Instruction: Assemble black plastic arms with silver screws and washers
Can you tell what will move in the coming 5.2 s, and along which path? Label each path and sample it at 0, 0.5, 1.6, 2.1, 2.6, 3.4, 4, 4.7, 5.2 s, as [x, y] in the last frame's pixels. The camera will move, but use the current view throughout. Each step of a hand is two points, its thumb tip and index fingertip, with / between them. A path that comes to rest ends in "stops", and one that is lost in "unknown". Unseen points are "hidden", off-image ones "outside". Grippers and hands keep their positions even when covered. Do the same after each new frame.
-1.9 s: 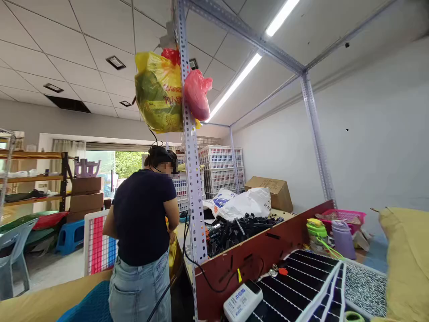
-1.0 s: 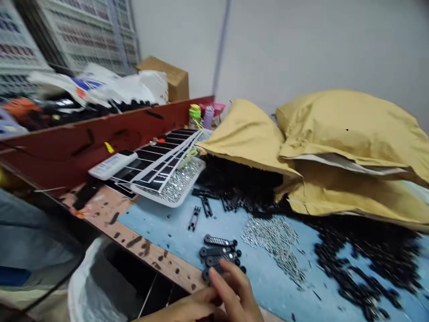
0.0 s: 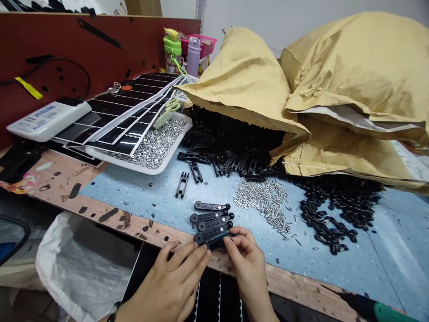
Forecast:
black plastic arm: [212, 233] [212, 233] [212, 233] [192, 267] [210, 234] hidden hidden hidden hidden
black plastic arm: [214, 224] [214, 224] [214, 224] [214, 224] [214, 224] [210, 230] [173, 259] [213, 226] [212, 226]
left hand: [202, 283]/[214, 256] [204, 280]/[216, 251] [197, 276]/[217, 249] [163, 273]/[202, 233] [189, 262]/[205, 243] [166, 263]/[205, 227] [173, 281]/[206, 223] [183, 248]/[207, 229] [184, 248]/[210, 230]
right hand: [227, 236]/[225, 247] [228, 235]/[225, 244] [223, 234]/[240, 246] [214, 262]/[203, 266] [218, 227]/[219, 237] [210, 234]/[210, 228] [187, 252]/[172, 245] [221, 214]/[225, 225] [220, 217]/[223, 226]

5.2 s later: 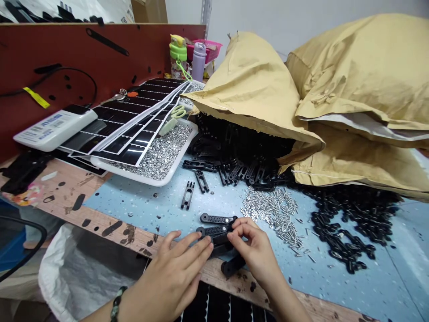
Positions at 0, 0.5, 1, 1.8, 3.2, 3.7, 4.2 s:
black plastic arm: [221, 241] [222, 242] [183, 294] [171, 289] [218, 243] stops
left hand: [191, 267]/[219, 248] [193, 266]/[221, 245] [195, 312]/[226, 249] [148, 250]/[217, 233] [203, 270]/[211, 232] unknown
right hand: [229, 232]/[233, 242] [229, 229]/[233, 237] [200, 281]/[180, 270] [180, 291]/[167, 289] [220, 227]/[223, 223] unknown

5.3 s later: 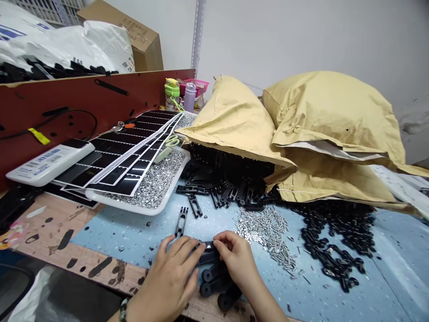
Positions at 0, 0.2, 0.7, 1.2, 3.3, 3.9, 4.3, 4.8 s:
black plastic arm: [229, 298] [229, 298] [226, 287] [237, 268] hidden hidden hidden hidden
black plastic arm: [216, 285] [216, 285] [225, 276] hidden hidden hidden hidden hidden
black plastic arm: [214, 273] [214, 273] [224, 266] hidden hidden hidden hidden hidden
black plastic arm: [210, 259] [210, 257] [223, 257] [232, 257] hidden hidden hidden hidden
black plastic arm: [208, 247] [208, 246] [221, 246] [224, 247] hidden hidden hidden hidden
black plastic arm: hidden hidden hidden hidden hidden hidden [263, 241] [244, 259]
small black plastic link: hidden hidden hidden hidden hidden hidden [290, 221] [255, 259]
left hand: [191, 265]/[208, 245] [190, 262]/[208, 244] [214, 305]/[215, 242] [201, 283]/[218, 245] unknown
right hand: [216, 241]/[214, 243] [217, 241]/[216, 237] [238, 278]/[247, 251] [214, 293]/[211, 256] [251, 247]/[244, 230] [303, 210]/[302, 207] [295, 226]/[286, 219] [255, 249]/[246, 244]

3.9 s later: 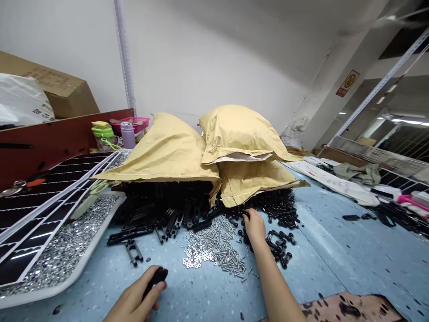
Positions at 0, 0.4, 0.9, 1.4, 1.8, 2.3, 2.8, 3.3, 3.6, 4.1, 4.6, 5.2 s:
black plastic arm: hidden [177, 265] [164, 293] [168, 305] [174, 314] [172, 316] [153, 271] [164, 297] [166, 290] [155, 315] stops
small black plastic link: hidden [225, 229] [192, 286] [182, 306] [185, 311] [185, 307] [165, 254] [168, 276] [171, 291] [175, 320] stops
right hand: [245, 213]/[244, 210] [229, 232]/[224, 229] [192, 275]/[184, 274] [194, 279]/[182, 282] [196, 300]/[183, 308] [194, 283]/[186, 277] [185, 280]/[184, 278] [185, 302]/[175, 297] [183, 298]/[172, 298] [184, 224]/[184, 219] [195, 226]/[191, 221] [212, 225]/[207, 216]

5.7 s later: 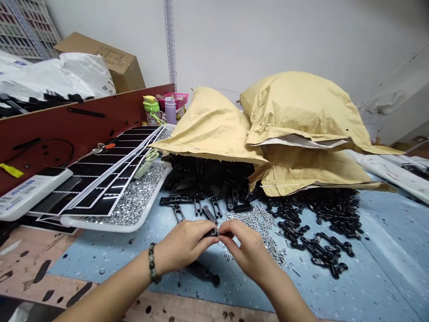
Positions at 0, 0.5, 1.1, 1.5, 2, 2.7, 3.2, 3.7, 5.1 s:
black plastic arm: [208, 233] [202, 229] [208, 250] [208, 251] [208, 249] [206, 250] [200, 255] stops
black plastic arm: [209, 215] [209, 215] [209, 215] [209, 215] [209, 215] [209, 215] [209, 218] [213, 264] [194, 203]
left hand: [218, 238]/[216, 241] [206, 230]/[209, 228] [207, 249]/[220, 245] [206, 249]/[216, 247] [208, 240]/[217, 240] [205, 243]/[213, 247] unknown
right hand: [223, 236]/[220, 236] [218, 245]/[221, 245] [223, 261]/[214, 257] [220, 261]/[212, 259] [220, 258]/[214, 256] [218, 263]/[210, 263] [218, 222]/[215, 219] [230, 269]/[221, 267] [212, 227]/[211, 224]

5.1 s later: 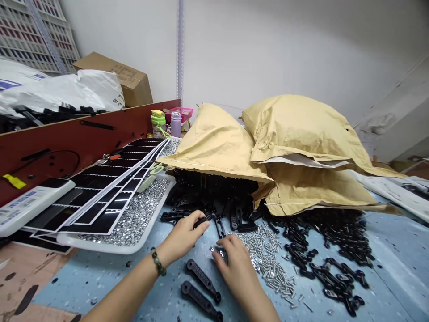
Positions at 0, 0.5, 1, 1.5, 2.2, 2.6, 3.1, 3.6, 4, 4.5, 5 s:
black plastic arm: [200, 222] [207, 245] [208, 248] [202, 243] [207, 264] [208, 272] stops
black plastic arm: hidden hidden hidden hidden hidden [219, 234] [219, 229] [219, 242] [203, 232] [209, 235] [212, 235]
small black plastic link: hidden hidden hidden hidden hidden hidden [248, 232] [230, 240] [215, 226] [222, 232] [226, 234]
left hand: [209, 221]/[208, 227] [205, 244]/[211, 245] [203, 241]/[211, 242] [202, 234]/[209, 232] [204, 251]/[211, 257] [215, 239]/[225, 227] [224, 235]/[223, 237] [226, 245]/[217, 249] [210, 232]/[208, 234] [214, 238]/[215, 236] [216, 236]/[221, 234]
right hand: [217, 247]/[216, 244] [221, 252]/[213, 247] [218, 250]/[214, 250] [218, 250]/[213, 247] [221, 251]/[220, 247] [232, 235]/[225, 225] [254, 233]/[249, 230] [239, 245]/[232, 234] [219, 257]/[222, 252] [225, 248]/[225, 231] [233, 256]/[232, 261]

